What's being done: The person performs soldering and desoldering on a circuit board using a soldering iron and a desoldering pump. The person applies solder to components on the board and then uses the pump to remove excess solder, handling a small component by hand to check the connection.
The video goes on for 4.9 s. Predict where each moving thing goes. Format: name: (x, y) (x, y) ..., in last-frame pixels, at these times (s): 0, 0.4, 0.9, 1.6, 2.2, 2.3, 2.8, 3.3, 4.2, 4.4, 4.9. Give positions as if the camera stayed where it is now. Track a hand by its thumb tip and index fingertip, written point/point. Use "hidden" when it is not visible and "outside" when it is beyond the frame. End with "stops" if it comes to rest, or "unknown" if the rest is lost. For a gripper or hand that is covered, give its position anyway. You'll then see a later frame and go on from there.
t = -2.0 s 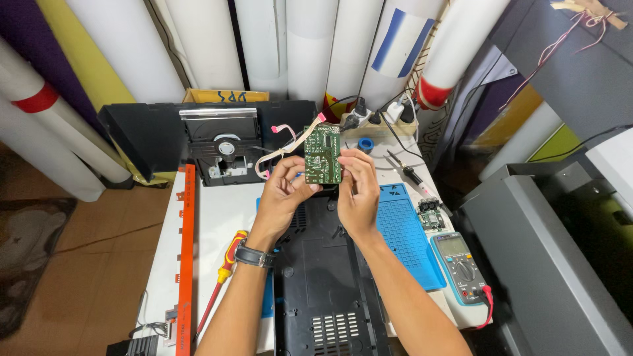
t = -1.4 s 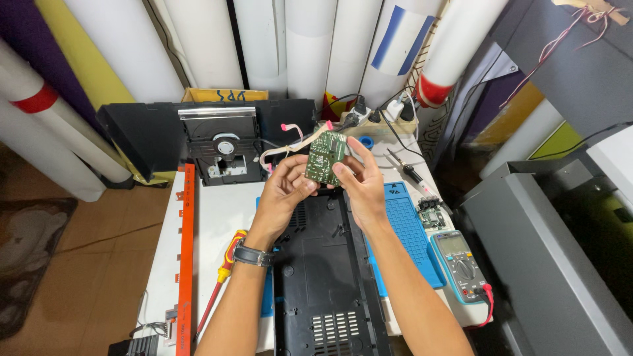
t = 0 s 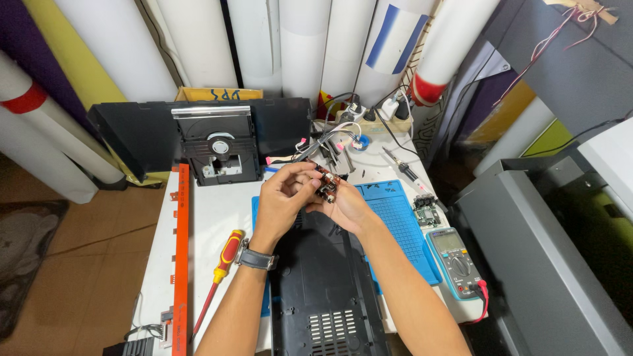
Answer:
green circuit board with cables: (325, 182) (325, 177) (324, 165) (296, 175) (312, 190) (313, 192) (316, 210) (309, 190) (306, 164) (304, 160) (308, 173)
white-handled soldering iron: (409, 174) (409, 174) (409, 174) (409, 174) (409, 173) (407, 172) (412, 147) (418, 133) (399, 152) (399, 155) (395, 156)
left hand: (313, 184)/(313, 166) (317, 186)/(316, 167) (316, 184)/(312, 163) (292, 192)/(291, 172) (306, 198)/(310, 187) (306, 201)/(309, 192) (308, 214)/(309, 204) (306, 197)/(305, 193) (293, 176)/(296, 168) (291, 172)/(295, 162) (298, 182)/(301, 174)
right hand: (322, 173)/(305, 173) (327, 172)/(314, 175) (336, 164)/(326, 149) (366, 157)/(371, 149) (414, 181)/(411, 178) (415, 180)/(412, 176) (406, 156)/(408, 143) (415, 145)/(419, 132) (405, 153)/(420, 149) (409, 154)/(429, 150) (408, 153)/(417, 144)

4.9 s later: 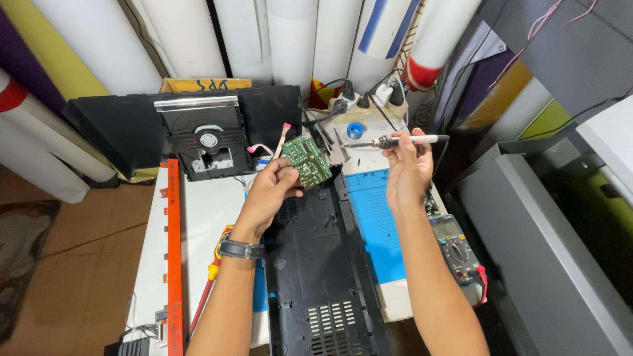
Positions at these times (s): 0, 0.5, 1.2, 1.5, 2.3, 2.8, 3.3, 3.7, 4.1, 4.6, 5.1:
green circuit board with cables: (306, 161) (322, 190) (328, 186) (333, 193) (328, 192) stops
white-handled soldering iron: (394, 141) (393, 144) (395, 148) (394, 151) (396, 150) (413, 142) (415, 133) (413, 134) (411, 126) (360, 157) (337, 156)
blue spool of solder wire: (355, 131) (355, 131) (355, 131) (355, 131) (355, 131) (355, 131) (355, 131) (359, 117) (375, 139) (335, 163) (312, 173)
left hand: (296, 171)/(299, 163) (308, 193)/(309, 186) (315, 195)/(312, 182) (320, 201)/(318, 187) (313, 190)/(306, 187) (328, 144)/(323, 146) (348, 139)/(357, 127) (349, 134)/(356, 126) (368, 149)/(364, 134) (330, 177)/(329, 153) (312, 185)/(313, 159)
right hand: (407, 138)/(416, 129) (405, 140)/(413, 132) (404, 146)/(410, 138) (402, 148)/(410, 140) (403, 147)/(412, 141) (421, 148)/(427, 145) (423, 145)/(422, 136) (420, 144)/(414, 134) (414, 143)/(411, 131) (338, 168)/(349, 150) (323, 179)/(333, 157)

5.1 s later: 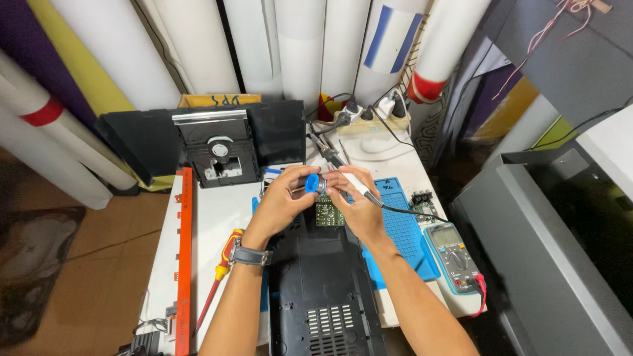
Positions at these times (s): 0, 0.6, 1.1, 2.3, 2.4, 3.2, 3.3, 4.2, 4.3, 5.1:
white-handled soldering iron: (341, 168) (338, 168) (331, 174) (356, 161) (357, 160) (358, 160) (360, 159) (370, 156) (381, 154) (386, 186)
blue spool of solder wire: (315, 184) (309, 184) (305, 189) (296, 196) (295, 196) (295, 196) (293, 194) (291, 197) (289, 196) (283, 211)
left hand: (317, 196)/(319, 171) (318, 196)/(312, 176) (320, 201)/(310, 176) (290, 192)/(304, 193) (290, 195)/(304, 193) (314, 192)/(317, 194) (313, 191)/(316, 193) (313, 194)/(315, 196) (310, 194)/(312, 191) (303, 208)/(301, 204)
right hand: (328, 191)/(337, 169) (323, 197)/(340, 169) (320, 198)/(332, 173) (342, 182)/(356, 160) (343, 180)/(358, 159) (346, 178)/(361, 157) (350, 176)/(364, 156) (360, 169)/(368, 154) (382, 161)/(384, 149) (392, 180)/(423, 153)

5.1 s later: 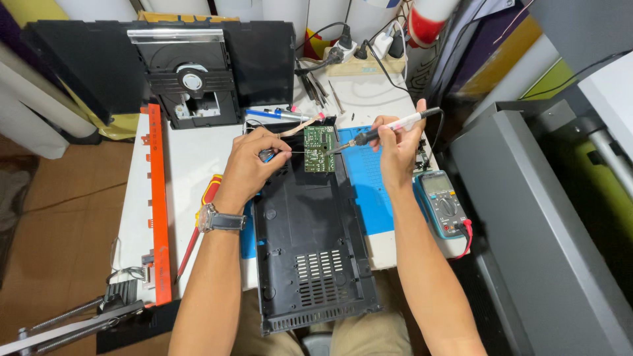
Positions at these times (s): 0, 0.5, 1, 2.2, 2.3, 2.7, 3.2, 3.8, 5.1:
white-handled soldering iron: (378, 133) (371, 128) (368, 128) (365, 129) stops
left hand: (288, 155)/(285, 151) (285, 162)/(281, 158) (287, 168)/(283, 166) stops
right hand: (385, 127)/(420, 99) (375, 125)/(417, 92) (371, 127)/(411, 91) (366, 131)/(407, 91) (366, 131)/(407, 91) (365, 131)/(406, 90) (366, 131)/(406, 90) (367, 131)/(409, 91) (366, 134)/(400, 92)

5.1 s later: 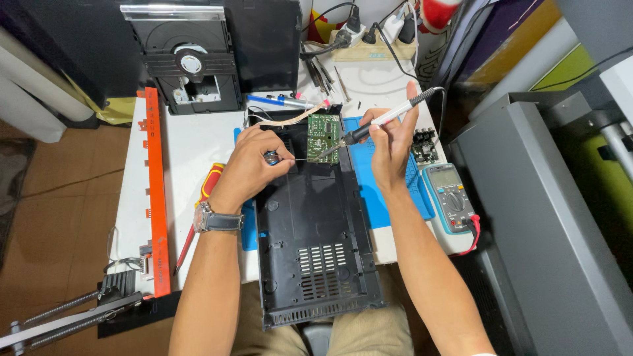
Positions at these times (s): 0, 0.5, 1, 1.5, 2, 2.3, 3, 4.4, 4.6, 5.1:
white-handled soldering iron: (371, 125) (371, 125) (372, 124) (382, 114) (380, 107) (373, 102) (365, 103) stops
right hand: (374, 128)/(413, 84) (375, 128)/(412, 85) (376, 127)/(414, 84) (387, 116)/(434, 86) (383, 110)/(426, 74) (378, 106)/(420, 67) (371, 104)/(410, 64) stops

